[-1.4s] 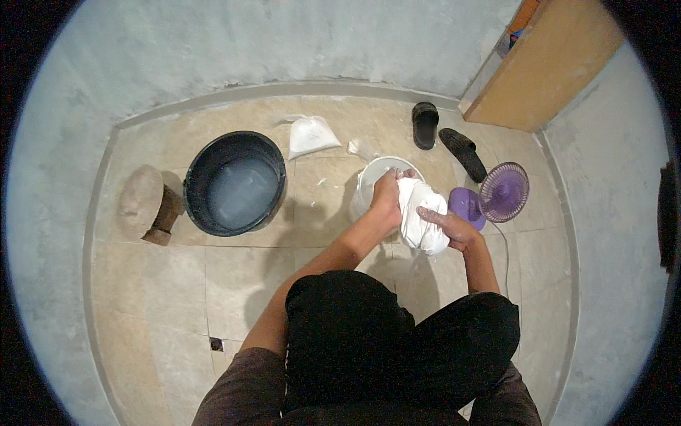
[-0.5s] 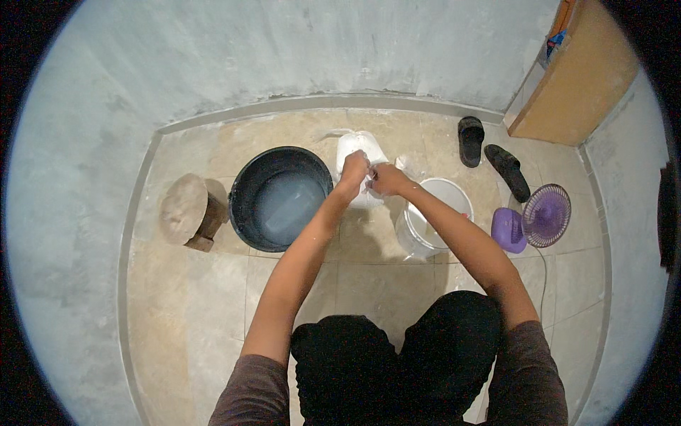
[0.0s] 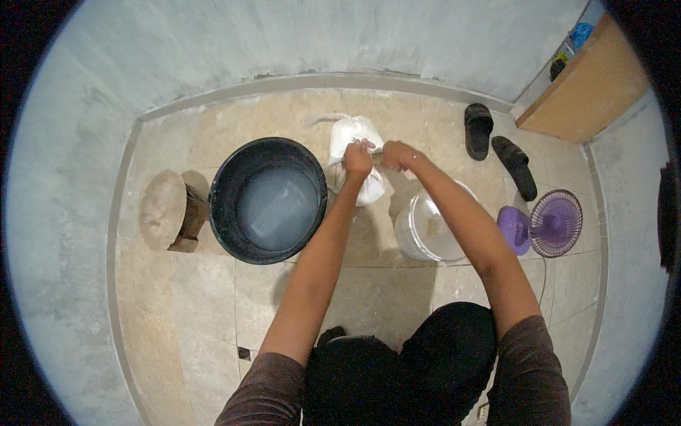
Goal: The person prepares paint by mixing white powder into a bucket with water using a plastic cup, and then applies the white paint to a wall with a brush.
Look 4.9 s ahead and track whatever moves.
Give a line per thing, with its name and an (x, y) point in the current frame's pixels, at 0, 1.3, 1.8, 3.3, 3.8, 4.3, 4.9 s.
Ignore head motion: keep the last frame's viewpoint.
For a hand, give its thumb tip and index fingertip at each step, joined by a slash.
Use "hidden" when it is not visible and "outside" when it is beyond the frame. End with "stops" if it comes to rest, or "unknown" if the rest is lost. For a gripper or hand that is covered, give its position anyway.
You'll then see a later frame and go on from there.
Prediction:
opened crumpled white plastic bag: (365, 185) (368, 186) (373, 178) (453, 192) stops
full tied white plastic bag: (354, 133) (354, 133) (402, 139) (486, 189) (480, 188) (480, 187) (487, 197)
small clear plastic scrap: hidden (390, 157) (433, 173) (465, 224) (461, 224) (464, 222) hidden
left hand: (363, 140)/(369, 148) (367, 137)/(366, 150) (414, 143)/(409, 155) (479, 186)/(469, 183) (469, 185)/(468, 177) (471, 181)/(462, 173) (397, 212)/(401, 185)
right hand: (379, 168)/(392, 166) (382, 152)/(384, 155) (425, 159)/(432, 166) (478, 212)/(479, 215) (473, 214)/(476, 216) (475, 215)/(478, 217) (454, 223)/(457, 211)

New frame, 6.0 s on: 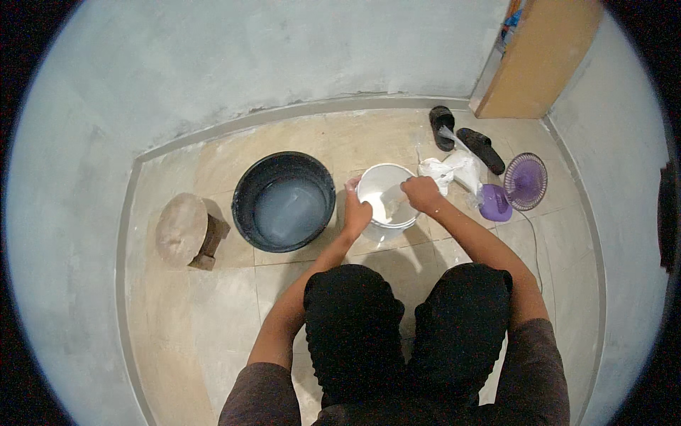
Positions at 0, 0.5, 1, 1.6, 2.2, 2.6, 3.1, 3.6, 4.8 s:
paintbrush with red-tipped handle: (396, 196) (410, 196) stops
clear plastic cup: (289, 211) hidden hidden (280, 210) (279, 186) (301, 197) (276, 188) (284, 188) (407, 161)
left hand: (363, 203)/(359, 180) (296, 198)/(287, 189) (302, 235)/(284, 212) (288, 219)/(269, 213) (287, 227)/(270, 215) (272, 230)/(270, 226) (246, 202)/(247, 197) (289, 203)/(269, 176) (363, 186)/(361, 174)
right hand: (413, 194)/(410, 193) (329, 164)/(331, 171) (306, 198)/(311, 192) (286, 187)/(293, 188) (288, 186)/(287, 183) (288, 221)/(289, 216) (303, 194)/(299, 188) (314, 189)/(304, 182) (425, 166)/(404, 149)

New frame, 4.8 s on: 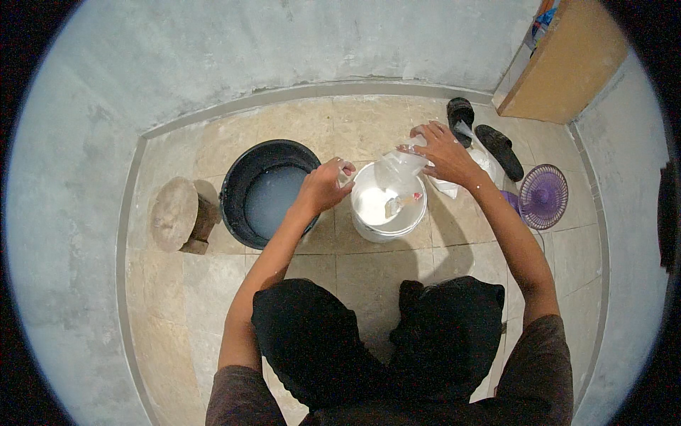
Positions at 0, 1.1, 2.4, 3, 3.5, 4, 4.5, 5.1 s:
white plastic bucket: (388, 200) (388, 200) (378, 201) (389, 167) stops
paintbrush with red-tipped handle: (401, 202) (401, 202) (401, 202) (394, 177) (380, 161) (383, 176) (387, 171) (385, 163)
clear plastic cup: (402, 163) (296, 146) (293, 193) stops
left hand: (352, 183)/(351, 170) (315, 173)/(288, 139) (345, 202)/(342, 183) (350, 175)/(351, 146) stops
right hand: (424, 169)/(401, 148) (314, 177)/(312, 139) (397, 192)/(401, 192) (394, 178)/(395, 172) (387, 167)/(385, 166) (385, 176)/(385, 175) (389, 173)/(391, 169) (389, 169)/(383, 162)

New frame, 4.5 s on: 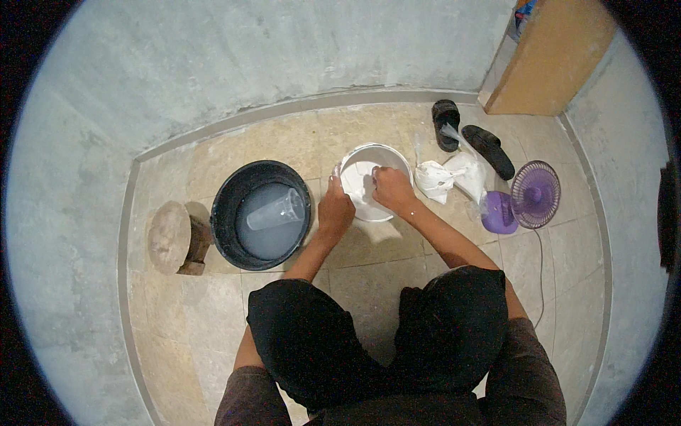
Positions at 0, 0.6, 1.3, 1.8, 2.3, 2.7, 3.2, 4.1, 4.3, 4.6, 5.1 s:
paintbrush with red-tipped handle: (372, 183) (369, 175) (369, 175) (360, 180) (364, 178) (367, 180) (366, 170) (364, 175) (372, 168) (362, 168) (361, 167)
right hand: (376, 185)/(378, 180) (375, 180)/(369, 174) (366, 175)/(364, 173) (368, 180)/(363, 175) (369, 179)/(365, 175) (368, 177)/(367, 177) (366, 171)/(364, 168) (365, 177)/(364, 172) (374, 172)/(373, 163) (364, 174)/(361, 168) (366, 169)/(362, 161)

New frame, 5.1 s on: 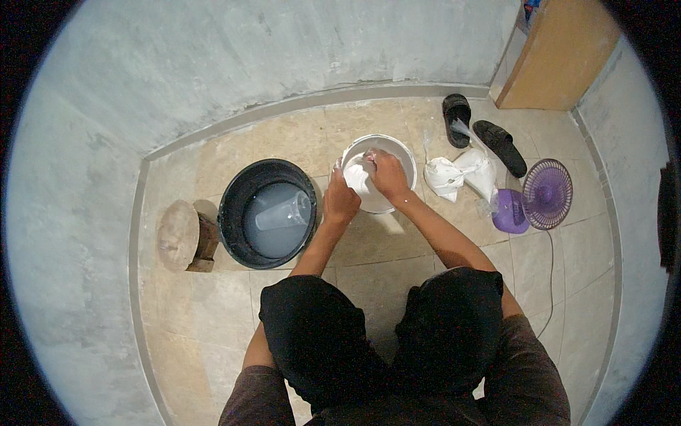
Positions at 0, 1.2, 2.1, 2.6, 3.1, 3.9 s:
paintbrush with red-tipped handle: (368, 165) (373, 162) (371, 170) (374, 169) (381, 190) (382, 188)
right hand: (373, 167)/(369, 158) (380, 158)/(380, 155) (376, 174)/(370, 167) (375, 168)/(378, 161) (387, 187)/(389, 176) (387, 189)/(390, 179)

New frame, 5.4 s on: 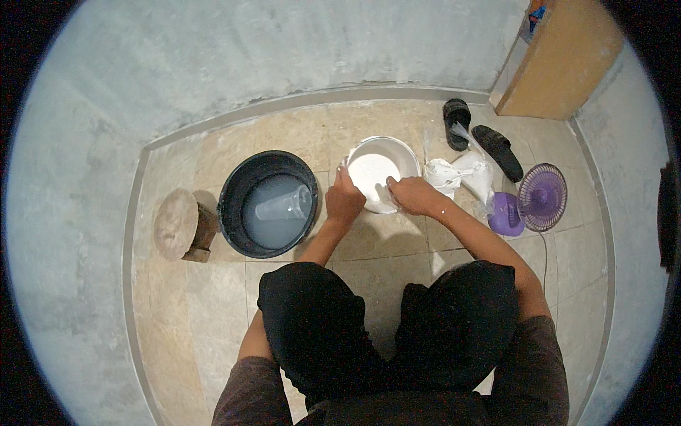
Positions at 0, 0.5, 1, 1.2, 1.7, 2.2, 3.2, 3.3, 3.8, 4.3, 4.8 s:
white plastic bucket: (383, 175) (382, 175) (386, 176) (385, 176) (386, 177) (368, 162) stops
paintbrush with red-tipped handle: (388, 191) (389, 190) (387, 166) (379, 162) (371, 173) (384, 153) (367, 166) (367, 167) (365, 163) (370, 164) (370, 164)
left hand: (351, 186)/(344, 159) (350, 186)/(342, 161) (353, 187)/(346, 159) (351, 188)/(344, 160) (352, 191)/(344, 162) (340, 177)/(333, 157) (329, 174)/(325, 167) (325, 173)/(322, 169) (268, 183)/(266, 180) (238, 209)/(225, 194) (231, 207)/(230, 180)
right hand: (393, 189)/(393, 177) (394, 186)/(396, 178) (399, 161)/(399, 158) (379, 166)/(380, 161) (374, 177)/(369, 172) (392, 143)/(398, 143) (374, 153)/(379, 141) (376, 153)/(379, 144) (362, 145)/(365, 140) (308, 181)/(322, 161) (322, 165)/(319, 153)

